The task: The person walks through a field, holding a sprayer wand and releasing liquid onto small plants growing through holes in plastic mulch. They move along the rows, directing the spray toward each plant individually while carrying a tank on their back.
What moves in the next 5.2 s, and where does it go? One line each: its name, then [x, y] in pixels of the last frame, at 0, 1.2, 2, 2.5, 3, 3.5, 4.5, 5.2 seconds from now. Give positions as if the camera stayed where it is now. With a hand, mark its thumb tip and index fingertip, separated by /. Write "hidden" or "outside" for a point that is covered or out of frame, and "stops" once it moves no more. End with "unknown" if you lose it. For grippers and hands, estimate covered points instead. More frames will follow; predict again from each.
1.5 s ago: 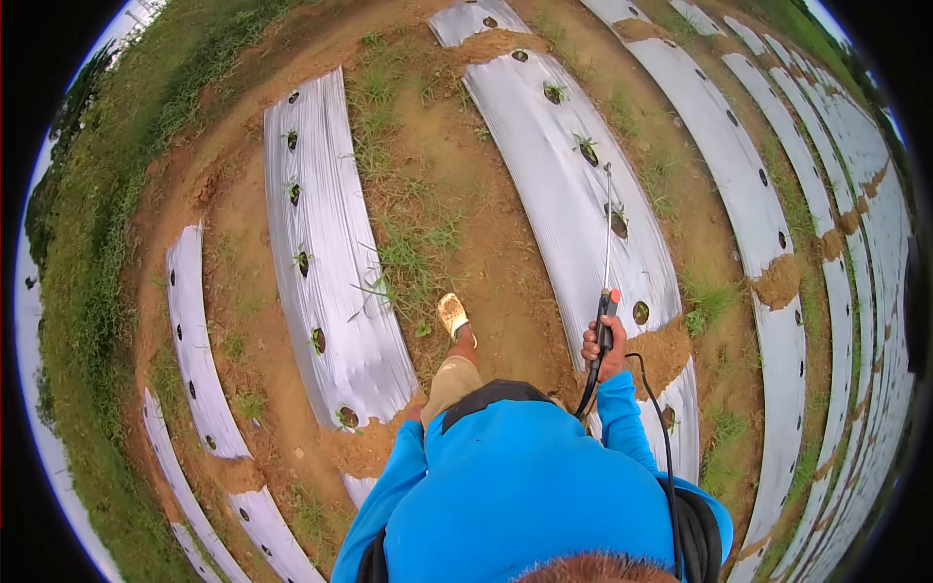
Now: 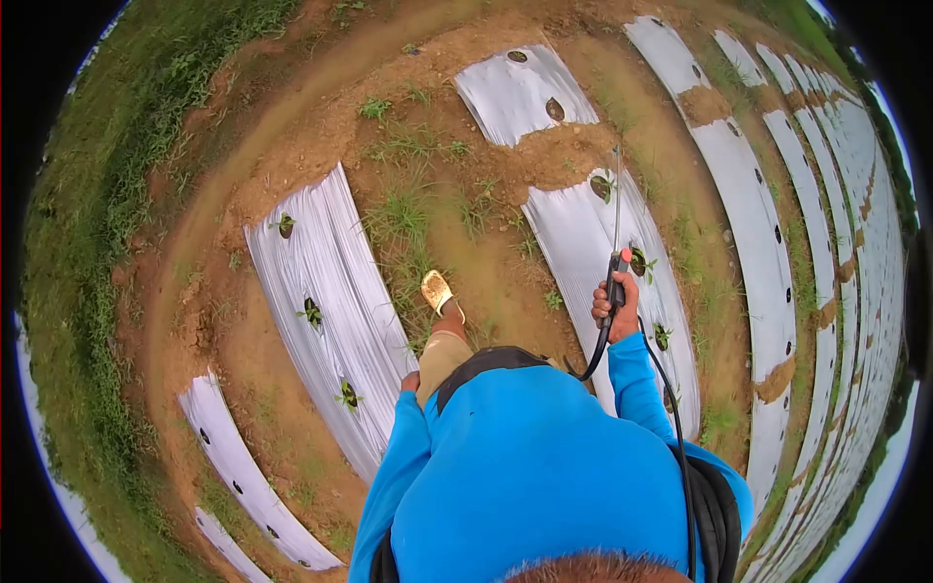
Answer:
sprayer wand with black and orange handle: [618, 259] outside outside outside outside outside [772, 30] [813, 92]
left hand: [423, 375]/[421, 373] [355, 67]/[356, 72] outside outside outside outside outside [807, 90]/[805, 90]
right hand: [620, 274]/[607, 286] outside outside outside outside outside [771, 28]/[766, 25] [811, 87]/[808, 86]

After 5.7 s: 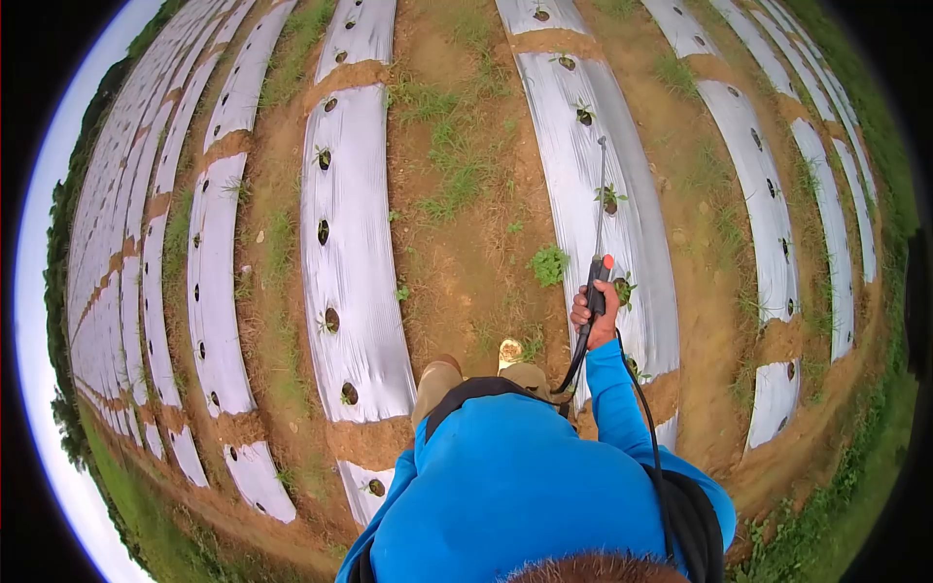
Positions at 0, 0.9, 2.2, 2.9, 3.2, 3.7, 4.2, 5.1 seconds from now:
sprayer wand with black and orange handle: [601, 264] [521, 28] outside outside outside outside outside outside
left hand: [425, 435]/[424, 433] [398, 124]/[400, 129] [420, 7]/[421, 11] outside outside outside outside outside
right hand: [599, 282]/[586, 291] [523, 33]/[513, 42] outside outside outside outside outside outside

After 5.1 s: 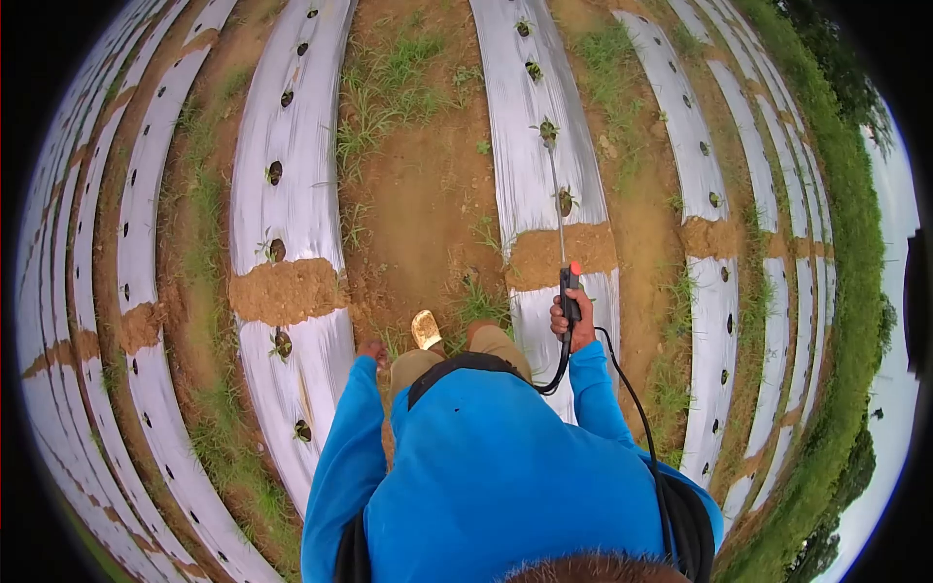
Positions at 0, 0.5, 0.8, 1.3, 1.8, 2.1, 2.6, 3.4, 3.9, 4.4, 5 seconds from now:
sprayer wand with black and orange handle: [569, 273] [552, 117] [558, 47] outside outside outside outside outside outside outside outside
left hand: [380, 341]/[385, 347] [378, 232]/[382, 238] [393, 151]/[394, 158] [407, 106]/[406, 114] outside [399, 2]/[400, 5] outside outside outside outside outside
right hand: [571, 292]/[562, 303] [554, 128]/[548, 138] [556, 52]/[554, 62] [536, 1]/[532, 7] outside outside outside outside outside outside outside

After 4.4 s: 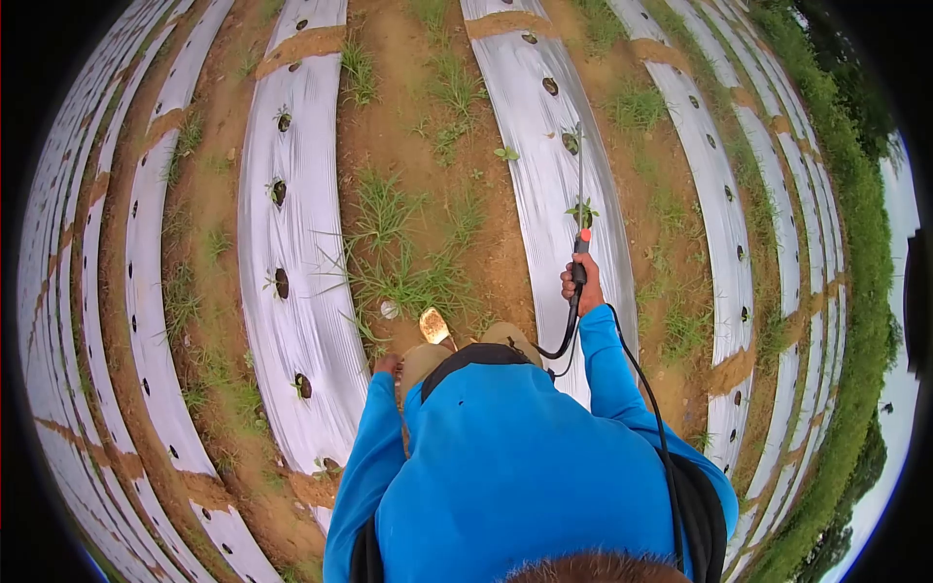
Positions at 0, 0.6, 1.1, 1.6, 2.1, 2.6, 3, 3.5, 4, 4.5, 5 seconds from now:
sprayer wand with black and orange handle: [582, 239] [526, 67] [510, 1] outside outside outside outside outside outside outside outside
left hand: [398, 359]/[397, 360] [354, 225]/[358, 232] [366, 105]/[368, 107] [401, 11]/[402, 16] [379, 1]/[380, 2] outside outside outside outside outside outside
right hand: [578, 255]/[573, 268] [522, 73]/[519, 85] [505, 4]/[505, 12] outside outside outside outside outside outside outside outside

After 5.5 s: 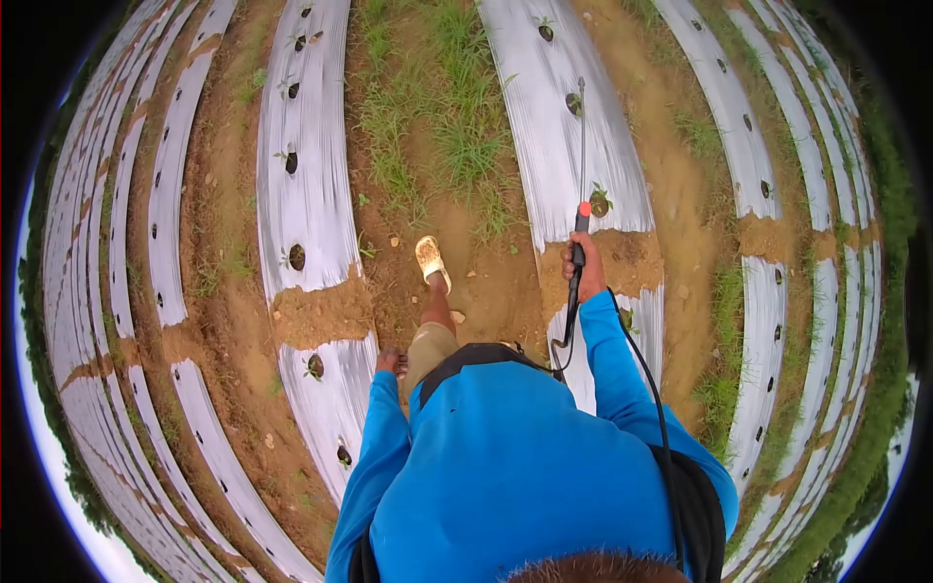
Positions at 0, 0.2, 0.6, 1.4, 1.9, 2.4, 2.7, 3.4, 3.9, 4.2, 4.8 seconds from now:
sprayer wand with black and orange handle: [582, 216] [552, 154] [490, 5] outside outside outside outside outside outside outside outside
left hand: [398, 349]/[403, 353] [402, 304]/[401, 304] [328, 104]/[332, 109] [356, 24]/[359, 30] [376, 9]/[375, 10] outside outside outside outside outside outside
right hand: [577, 234]/[573, 247] [543, 169]/[542, 183] [487, 13]/[483, 25] outside outside outside outside outside outside outside outside

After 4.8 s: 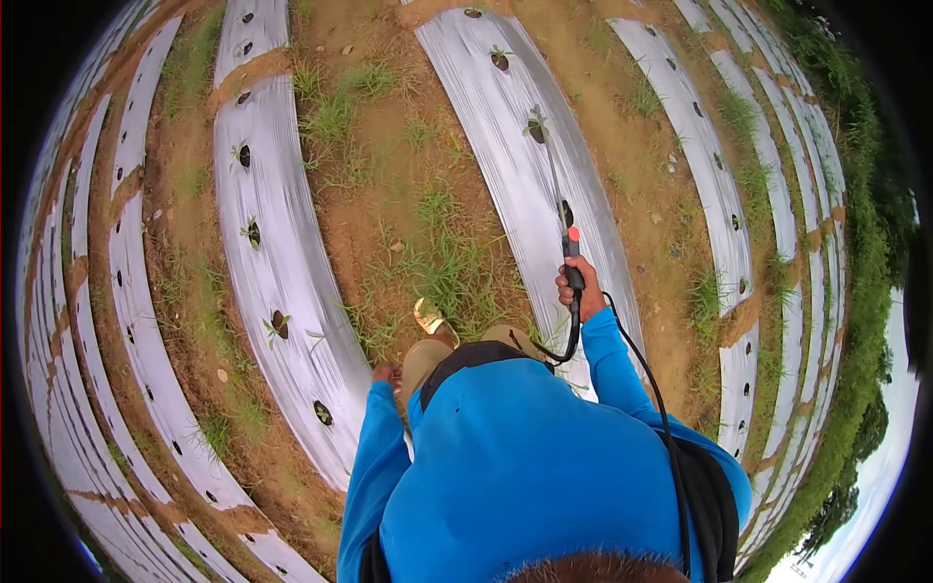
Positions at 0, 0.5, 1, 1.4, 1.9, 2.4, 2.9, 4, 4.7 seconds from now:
sprayer wand with black and orange handle: [570, 239] [512, 95] outside outside outside outside outside outside outside
left hand: [388, 361]/[393, 363] [336, 232]/[341, 236] [322, 135]/[326, 140] [315, 98]/[316, 101] [294, 26]/[297, 29] outside outside outside unknown
right hand: [571, 258]/[566, 270] [512, 106]/[511, 120] outside/[470, 4] outside outside outside outside outside outside

